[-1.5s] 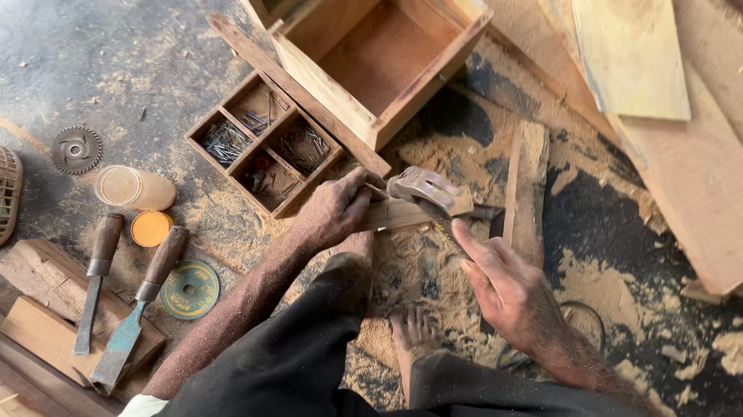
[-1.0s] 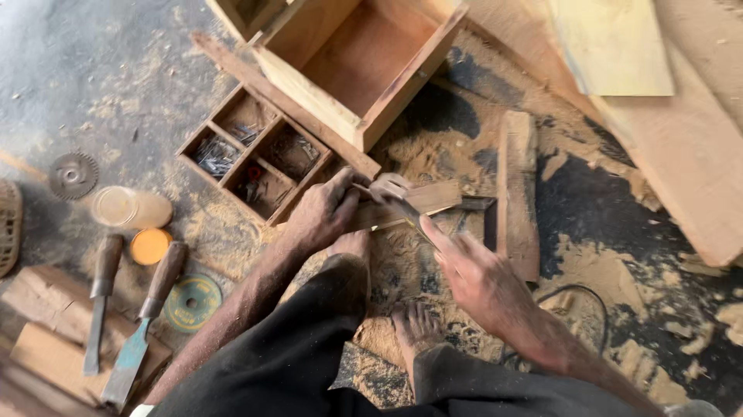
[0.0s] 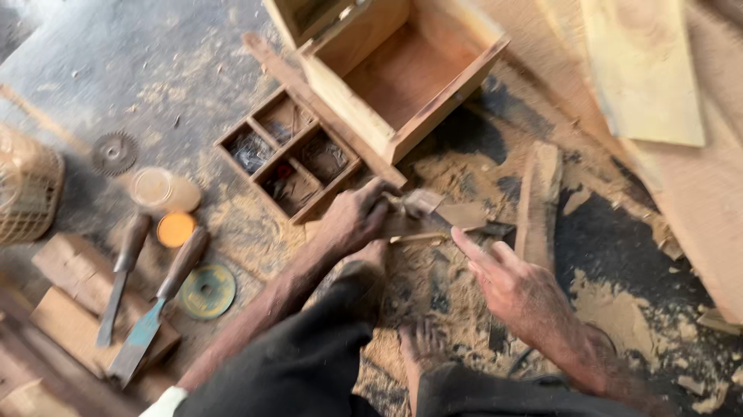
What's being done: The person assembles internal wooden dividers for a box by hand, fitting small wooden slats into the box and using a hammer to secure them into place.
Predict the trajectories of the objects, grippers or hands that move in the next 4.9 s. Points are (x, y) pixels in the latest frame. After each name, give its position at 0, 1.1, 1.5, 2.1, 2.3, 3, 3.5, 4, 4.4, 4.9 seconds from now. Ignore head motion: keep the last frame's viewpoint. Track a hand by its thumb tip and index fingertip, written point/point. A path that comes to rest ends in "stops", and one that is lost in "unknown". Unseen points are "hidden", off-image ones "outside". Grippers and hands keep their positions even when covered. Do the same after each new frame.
claw hammer: (433, 213) (435, 213) (429, 226) (429, 222) (428, 221) (429, 235) (471, 248) (480, 339) (470, 341) (470, 341)
wooden divider frame: (401, 224) (397, 224) (398, 228) (400, 225) (398, 230) (398, 232) (398, 216) (402, 276) (385, 278) (369, 235)
left hand: (385, 199)/(396, 193) (371, 225)/(366, 211) (369, 225)/(366, 209) (371, 229)/(367, 210) (374, 226)/(366, 216) (374, 229)/(369, 219) (387, 226)/(373, 197) (393, 326)/(390, 315) (383, 275)/(374, 260) (346, 234)/(349, 209)
right hand: (475, 279)/(462, 237) (476, 268)/(461, 234) (471, 275)/(457, 244) (471, 271)/(454, 239) (473, 282)/(458, 244) (464, 282)/(450, 250) (479, 292)/(479, 258) (494, 333)/(486, 324) (449, 310)/(457, 308) (438, 253)/(444, 239)

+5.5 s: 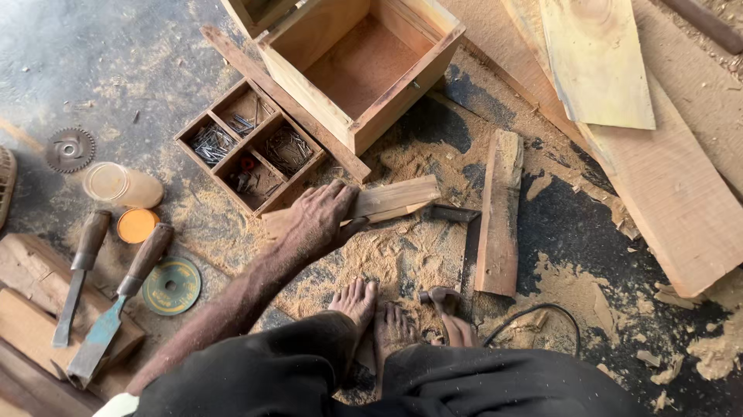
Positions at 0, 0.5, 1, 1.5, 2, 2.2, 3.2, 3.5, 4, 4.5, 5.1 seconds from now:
claw hammer: (446, 313) (443, 313) (446, 317) (445, 317) (445, 317) (445, 317) (452, 316) (449, 314) (473, 260) (421, 230) (413, 229)
wooden divider frame: (356, 205) (360, 213) (363, 219) (363, 214) (363, 214) (363, 214) (363, 214) (369, 209) (371, 214) (369, 210) (373, 205)
left hand: (365, 225)/(353, 191) (360, 232)/(350, 208) (368, 234)/(353, 206) (349, 206)/(346, 177) (287, 163)/(300, 156) (293, 160)/(299, 155) (292, 132)/(293, 129) (360, 208)/(365, 202) (368, 220)/(370, 212) (371, 217)/(374, 207) (373, 216)/(379, 205)
right hand: (436, 338)/(445, 317) (445, 348)/(456, 326) (441, 343)/(456, 317) (464, 317)/(468, 309) (478, 306)/(484, 299) (482, 316)/(486, 312) (462, 354)/(472, 358) (469, 353)/(473, 349) (488, 331)/(493, 299) (452, 295)/(450, 249) (449, 295)/(444, 253)

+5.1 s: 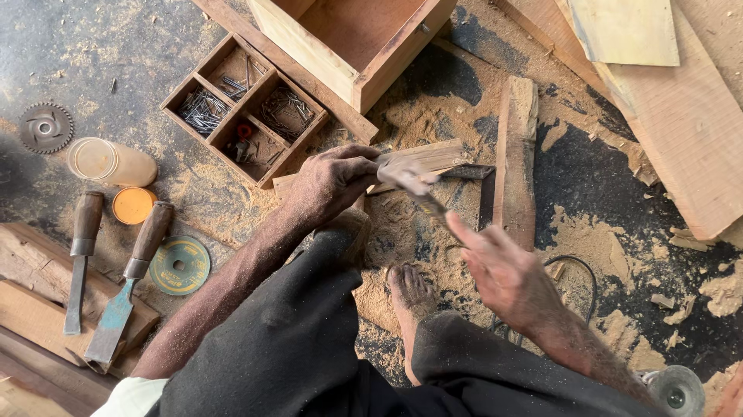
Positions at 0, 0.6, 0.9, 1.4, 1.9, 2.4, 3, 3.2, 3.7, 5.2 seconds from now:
claw hammer: (420, 193) (441, 195) (411, 185) (428, 186) (401, 194) (405, 180) (411, 181) (399, 192) (421, 188) (583, 115)
left hand: (375, 182)/(380, 170) (380, 193)/(371, 159) (378, 188)/(370, 163) (377, 191)/(366, 165) (383, 193)/(371, 169) (349, 179)/(350, 139) (349, 180)/(344, 156) (350, 185)/(347, 165) (349, 181)/(344, 168) (264, 121)/(268, 119)
right hand: (463, 261)/(457, 217) (470, 263)/(471, 218) (451, 258)/(449, 216) (458, 256)/(457, 219) (451, 258)/(443, 241) (443, 249)/(437, 213) (449, 248)/(438, 213) (454, 258)/(443, 217) (464, 256)/(454, 215) (605, 189)/(618, 145)

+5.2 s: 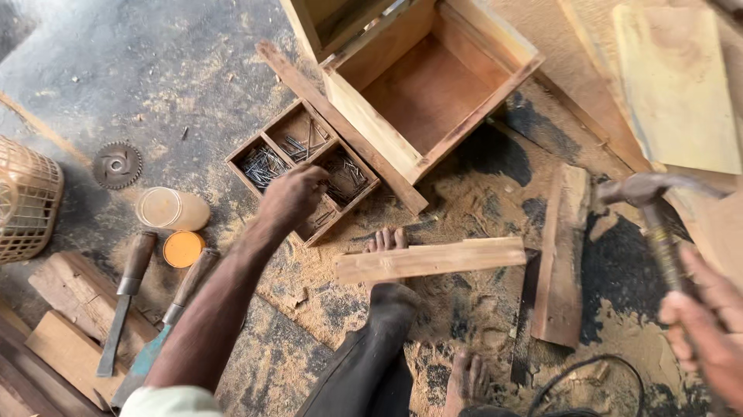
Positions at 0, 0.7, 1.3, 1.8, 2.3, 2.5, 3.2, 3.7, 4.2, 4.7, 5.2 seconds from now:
claw hammer: (655, 220) (568, 189) (576, 210) (571, 216) (569, 226) (555, 259) (501, 258) (481, 260) (474, 263) (472, 268) (498, 257)
small metal nail: hidden hidden hidden hidden (418, 228) (428, 234) (438, 242) (433, 238) stops
left hand: (322, 181)/(326, 178) (339, 177)/(338, 187) (344, 177)/(340, 181) (316, 164)/(319, 158) (396, 253)/(400, 240) (413, 241)/(412, 240) (433, 260)/(436, 247) (434, 260)/(436, 248) (432, 254)/(432, 239) (438, 261)/(438, 243) (423, 241)/(428, 231)
right hand: (675, 302)/(691, 256) (614, 265)/(607, 217) (628, 284)/(624, 240) (622, 295)/(616, 246) (615, 314)/(608, 256) (590, 337)/(587, 290) (540, 337)/(537, 282) (521, 331)/(513, 280) (516, 336)/(508, 292) (517, 335)/(509, 291) (531, 332)/(531, 296)

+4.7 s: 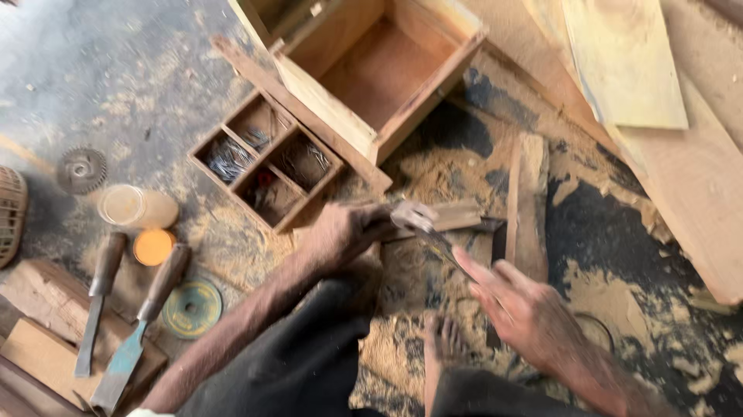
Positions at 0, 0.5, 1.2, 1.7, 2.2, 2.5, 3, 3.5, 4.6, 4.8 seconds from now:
claw hammer: (427, 232) (449, 217) (433, 227) (437, 214) (419, 223) (415, 217) (431, 219) (433, 217) (495, 315) (495, 315)
left hand: (395, 228)/(394, 211) (379, 211)/(384, 201) (375, 205)/(382, 191) (387, 201)/(393, 183) (382, 202)/(390, 184) (377, 197)/(386, 184) (377, 206)/(385, 189) (378, 196)/(386, 174) (379, 221)/(375, 216) (388, 248)/(380, 243)
right hand: (473, 291)/(462, 249) (486, 285)/(481, 250) (467, 292)/(464, 254) (470, 286)/(462, 252) (469, 285)/(454, 247) (468, 279)/(448, 238) (470, 288)/(458, 248) (469, 281)/(460, 241) (489, 326)/(487, 306) (495, 327)/(494, 312)

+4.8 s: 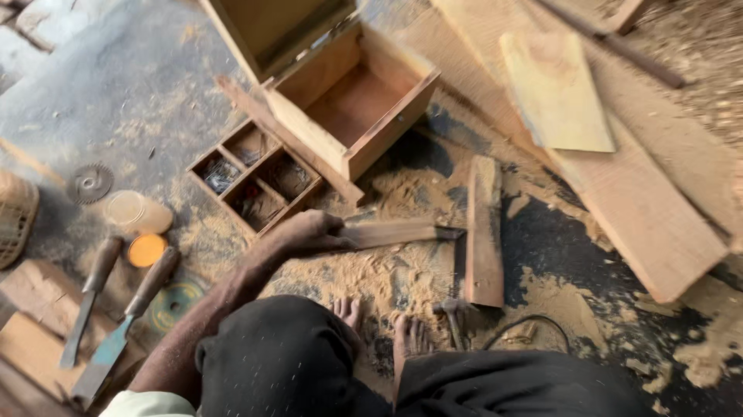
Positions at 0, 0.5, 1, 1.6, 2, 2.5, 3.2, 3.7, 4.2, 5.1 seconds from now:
wooden divider frame: (366, 235) (364, 228) (359, 258) (362, 260) (362, 261) (362, 259) (374, 225) (386, 252) (391, 254) (383, 253)
left hand: (350, 248)/(344, 245) (357, 283)/(352, 274) (369, 273)/(360, 287) (369, 264)/(360, 279) (370, 262)/(364, 276) (359, 300)/(351, 288) (348, 246)/(348, 224) (343, 238)/(350, 242) (328, 233)/(341, 244) (329, 242)/(336, 250)
right hand: (458, 339)/(458, 325) (466, 288)/(468, 277) (413, 290)/(422, 271) (419, 291)/(426, 274) (418, 296)/(425, 281) (425, 292)/(432, 294) (475, 244)/(465, 250) (435, 279)/(436, 277) (432, 274)/(434, 270) (448, 261)/(446, 256)

